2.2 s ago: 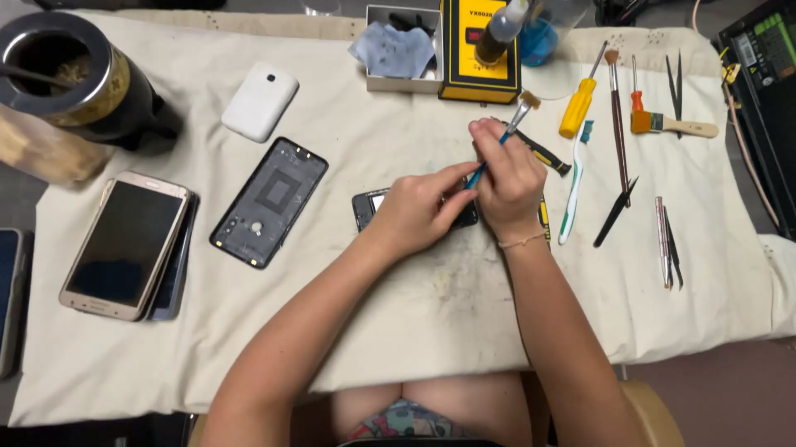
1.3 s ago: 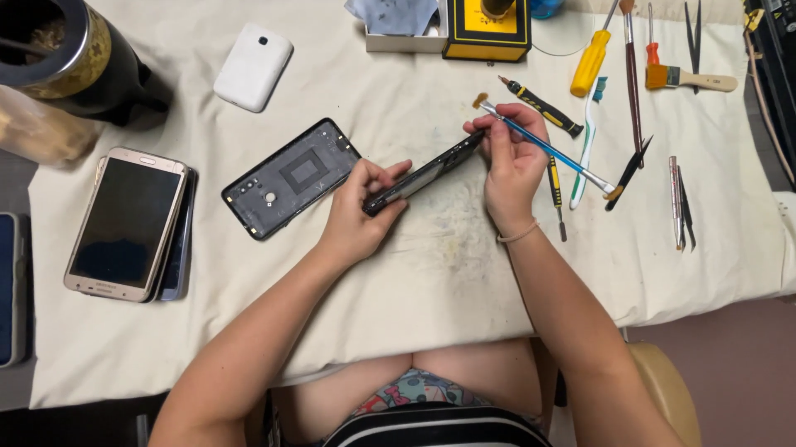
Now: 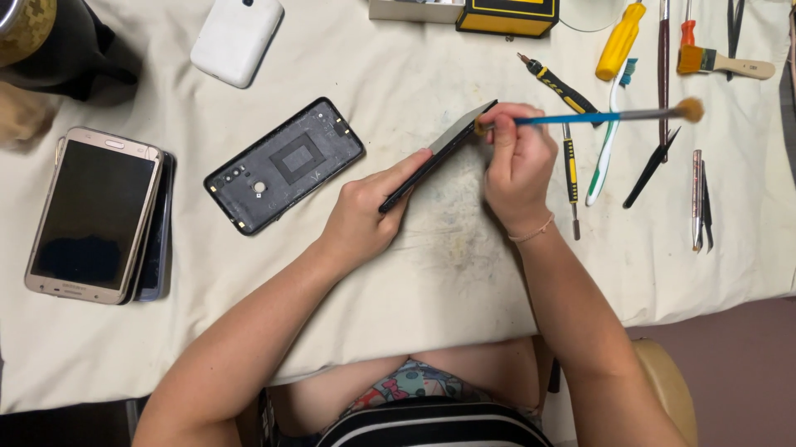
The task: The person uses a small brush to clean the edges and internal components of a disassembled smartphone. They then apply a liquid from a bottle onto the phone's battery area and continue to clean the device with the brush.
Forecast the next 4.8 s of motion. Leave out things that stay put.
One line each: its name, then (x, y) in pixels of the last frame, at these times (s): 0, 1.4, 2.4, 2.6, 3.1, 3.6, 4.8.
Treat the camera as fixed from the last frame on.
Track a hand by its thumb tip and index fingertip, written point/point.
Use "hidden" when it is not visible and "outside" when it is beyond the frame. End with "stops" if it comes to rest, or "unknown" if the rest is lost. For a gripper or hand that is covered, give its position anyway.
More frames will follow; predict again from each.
blue-handled small brush: (588, 118) (494, 212) (487, 229) (494, 218) (538, 166) (586, 121) (604, 89)
right hand: (507, 110)/(484, 119) (413, 194)/(395, 197) (393, 210)/(390, 199) (401, 200)/(398, 191) (441, 162)/(433, 161) (488, 121)/(475, 122) (502, 101)/(488, 106)

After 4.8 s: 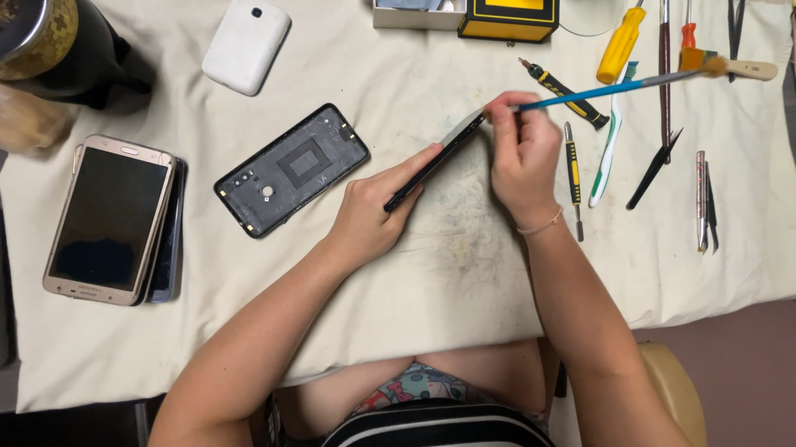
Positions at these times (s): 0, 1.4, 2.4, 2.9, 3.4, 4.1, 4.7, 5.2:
blue-handled small brush: (604, 91) (476, 241) (568, 112) (614, 67) (550, 125) (470, 235) (488, 210) (536, 145)
right hand: (504, 104)/(490, 109) (393, 213)/(385, 206) (473, 123)/(466, 124) (515, 86)/(500, 93) (460, 132)/(450, 137) (388, 207)/(384, 203) (409, 191)/(399, 185) (457, 135)/(443, 135)

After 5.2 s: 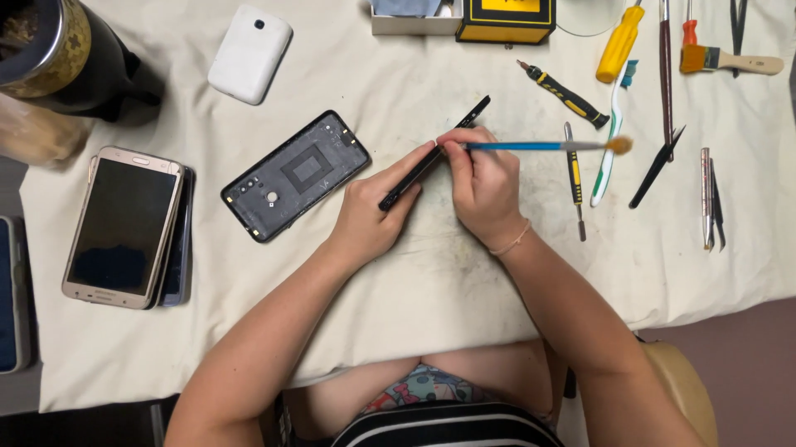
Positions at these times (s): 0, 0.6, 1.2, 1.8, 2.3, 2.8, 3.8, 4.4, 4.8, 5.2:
disassembled black smartphone: (435, 153) (436, 156) (436, 153) (436, 151) (441, 151) (446, 153) (435, 141) (435, 126) (449, 134) (450, 129)
blue-handled small brush: (532, 147) (609, 65) (569, 104) (515, 167) (462, 235) (531, 198) (648, 46) (573, 141) (529, 161) (494, 142)
left hand: (416, 185)/(432, 143) (416, 186)/(434, 145) (415, 186)/(434, 147) (420, 186)/(431, 147) (423, 194)/(428, 151) (419, 201)/(412, 161) (415, 206)/(475, 75) (394, 158)/(466, 71) (393, 174)/(478, 84) (388, 177)/(475, 86)
right hand: (454, 139)/(441, 139) (513, 88)/(493, 98) (478, 113)/(470, 116) (431, 164)/(423, 165) (387, 219)/(382, 214) (428, 184)/(415, 184) (502, 81)/(480, 92) (432, 141)/(427, 143) (412, 172)/(418, 169) (406, 171)/(406, 166)

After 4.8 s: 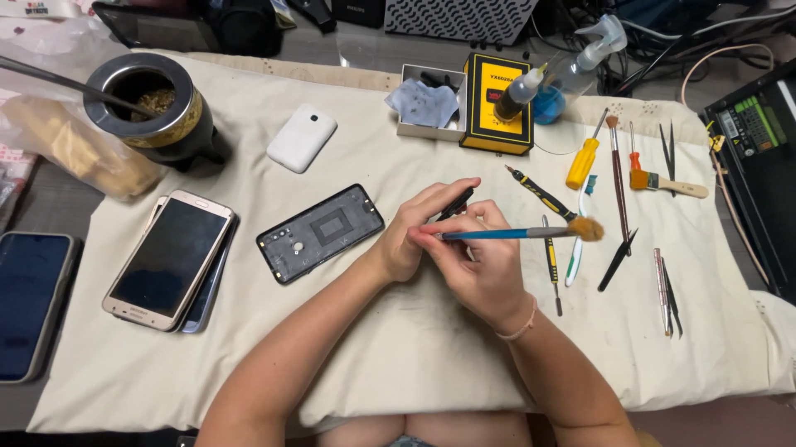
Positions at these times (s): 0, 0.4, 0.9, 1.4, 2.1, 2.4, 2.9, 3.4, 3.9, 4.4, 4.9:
blue-handled small brush: (510, 233) (485, 216) (481, 234) (511, 215) (568, 158) (569, 154) (531, 189) (519, 219) (516, 248) (522, 232) (560, 179)
right hand: (422, 233)/(427, 231) (420, 230)/(420, 227) (420, 228)/(420, 229) (430, 214)/(432, 216) (475, 176)/(470, 177) (477, 174)/(475, 175) (453, 193)/(454, 200) (434, 212)/(438, 216) (427, 229)/(430, 229) (437, 218)/(444, 216) (467, 186)/(465, 190)

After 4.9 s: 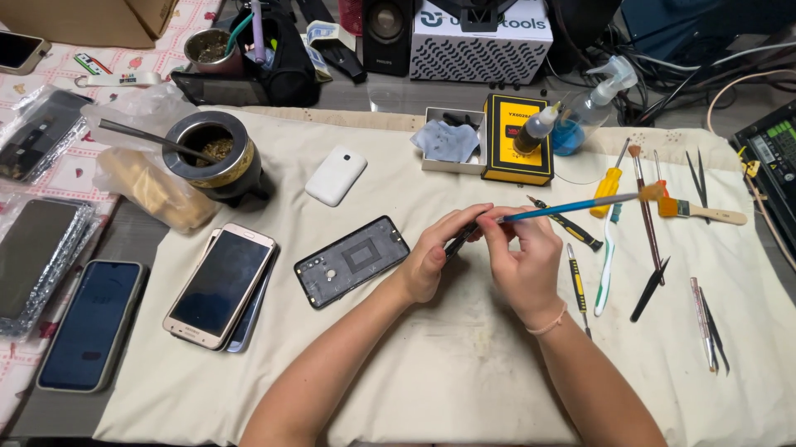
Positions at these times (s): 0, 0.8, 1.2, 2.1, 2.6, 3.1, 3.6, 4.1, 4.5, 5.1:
disassembled black smartphone: (460, 238) (467, 238) (472, 231) (471, 235) (468, 236) (465, 238) (465, 239) (470, 239) (483, 246) (474, 247)
blue-handled small brush: (571, 207) (586, 209) (557, 271) (530, 304) (557, 270) (587, 219) (562, 266) (533, 293) (614, 229) (589, 221)
left hand: (435, 251)/(488, 207) (441, 254)/(490, 208) (444, 252)/(493, 206) (438, 256)/(493, 207) (438, 254)/(490, 205) (437, 256)/(490, 208) (433, 257)/(489, 206) (414, 269)/(471, 196) (482, 293)/(475, 226) (461, 267)/(465, 229)
right hand: (483, 215)/(482, 219) (495, 208)/(494, 214) (465, 242)/(465, 247) (444, 261)/(447, 260) (460, 245)/(460, 247) (494, 209)/(491, 215) (468, 237)/(467, 239) (436, 265)/(434, 267) (537, 211)/(526, 223) (535, 209)/(519, 213)

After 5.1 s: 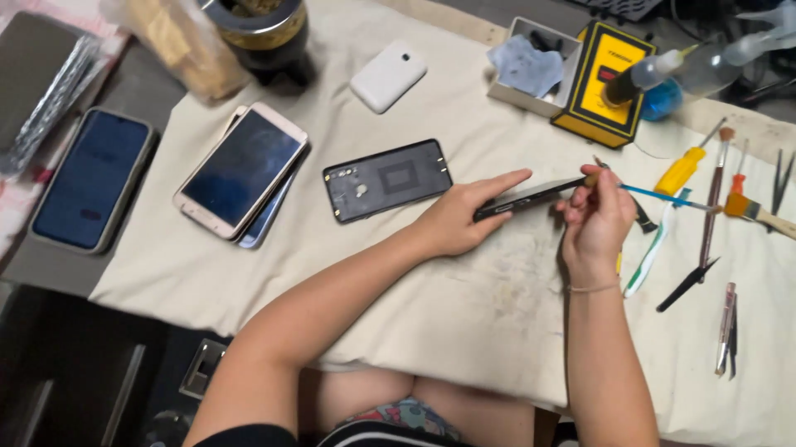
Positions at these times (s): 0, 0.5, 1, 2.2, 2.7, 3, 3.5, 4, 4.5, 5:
blue-handled small brush: (665, 197) (696, 211) (662, 205) (611, 236) (533, 283) (533, 281) (558, 263) (594, 237) (658, 200) (683, 185)
left hand: (509, 214)/(530, 174) (509, 225)/(538, 194) (503, 224)/(538, 194) (502, 221)/(536, 195) (507, 219)/(541, 191) (505, 223)/(542, 194) (491, 219)/(535, 184) (504, 219)/(538, 188) stops
right hand: (606, 170)/(585, 171) (605, 175)/(601, 177) (576, 182)/(580, 187) (525, 209)/(527, 204) (475, 231)/(476, 227) (474, 234)/(474, 230) (494, 222)/(493, 215) (521, 204)/(520, 202) (569, 181)/(564, 180) (593, 168)/(588, 166)

